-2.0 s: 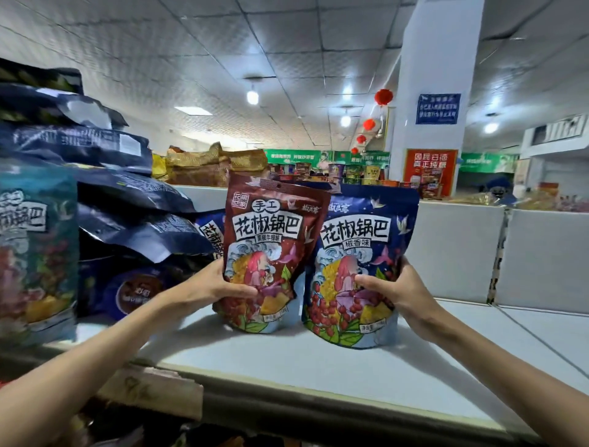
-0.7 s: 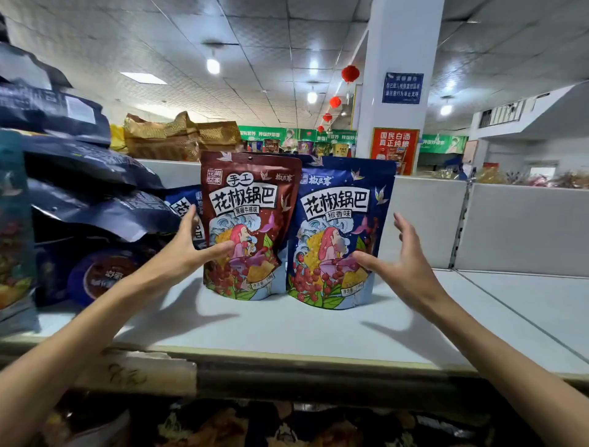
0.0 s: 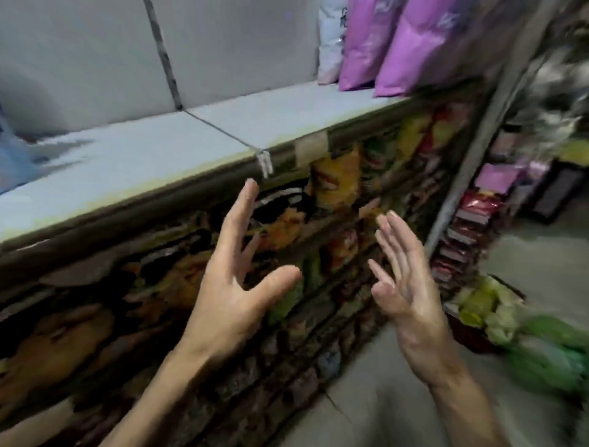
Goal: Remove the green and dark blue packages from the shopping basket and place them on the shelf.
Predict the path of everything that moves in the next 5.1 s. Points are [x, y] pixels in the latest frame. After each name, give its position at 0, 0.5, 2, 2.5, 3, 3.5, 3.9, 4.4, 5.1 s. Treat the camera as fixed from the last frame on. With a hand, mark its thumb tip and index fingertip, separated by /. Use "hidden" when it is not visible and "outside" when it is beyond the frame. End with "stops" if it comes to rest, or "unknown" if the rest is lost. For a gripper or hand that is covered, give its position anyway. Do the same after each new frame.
green rice crust pouch: hidden [546, 354] [546, 354] [547, 362] [549, 370] [560, 324] [559, 323] [565, 297] outside
dark blue Lay's chip bag: hidden hidden outside outside outside outside [578, 329] outside outside
left hand: [304, 257]/[258, 176] outside [566, 330]/[553, 327] unknown
right hand: [378, 279]/[389, 209] outside [586, 363]/[586, 366] [581, 378]/[586, 380] [576, 379]/[579, 378] [564, 365]/[568, 372] [551, 348]/[550, 360] outside outside

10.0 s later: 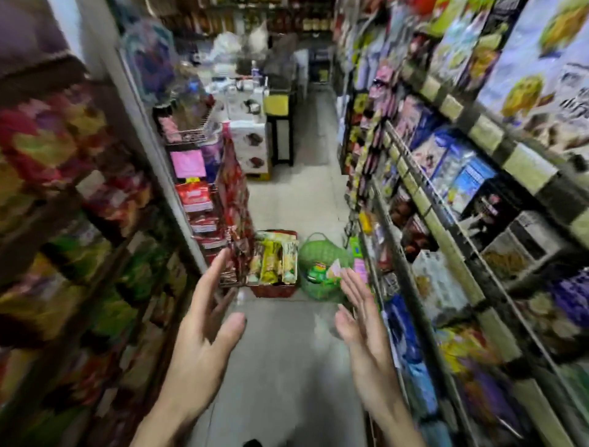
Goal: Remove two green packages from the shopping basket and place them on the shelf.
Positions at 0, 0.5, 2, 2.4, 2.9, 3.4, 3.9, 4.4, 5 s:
green Lay's chip bag: [318, 272] [318, 272] [319, 272] [319, 271] [316, 256] [315, 260] [316, 250] [305, 202] [237, 96]
green Lay's chip bag: hidden [307, 180] [331, 284] [333, 284] [331, 265] [330, 274] [335, 261] [331, 212] [275, 96]
left hand: [246, 306]/[232, 250] [284, 150]/[281, 137] [321, 267]/[313, 271] [321, 265]/[316, 269] [317, 256]/[312, 251] [316, 260]/[310, 256] [315, 250]/[312, 248] [305, 200]/[300, 200] [243, 101]/[224, 97]
right hand: [336, 313]/[344, 269] [333, 166]/[344, 158] [324, 274]/[331, 285] [328, 279]/[330, 281] [333, 257]/[333, 259] [324, 267]/[339, 270] [332, 251]/[343, 255] [329, 199]/[338, 203] [277, 84]/[276, 82]

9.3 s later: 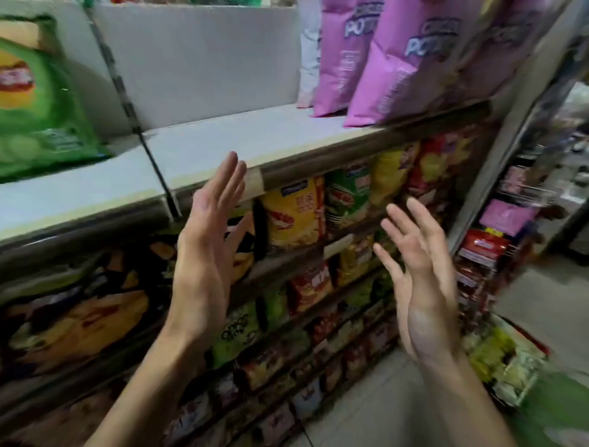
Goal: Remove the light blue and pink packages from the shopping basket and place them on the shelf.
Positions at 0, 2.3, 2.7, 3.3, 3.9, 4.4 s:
light blue Lay's chip bag: hidden [536, 420] [540, 425] [566, 406] [558, 411] [568, 411]
left hand: [210, 181]/[237, 154] [555, 437]/[527, 425] [556, 435]/[536, 432] [581, 416]/[559, 403] [569, 419]/[552, 408] [575, 425]/[566, 420]

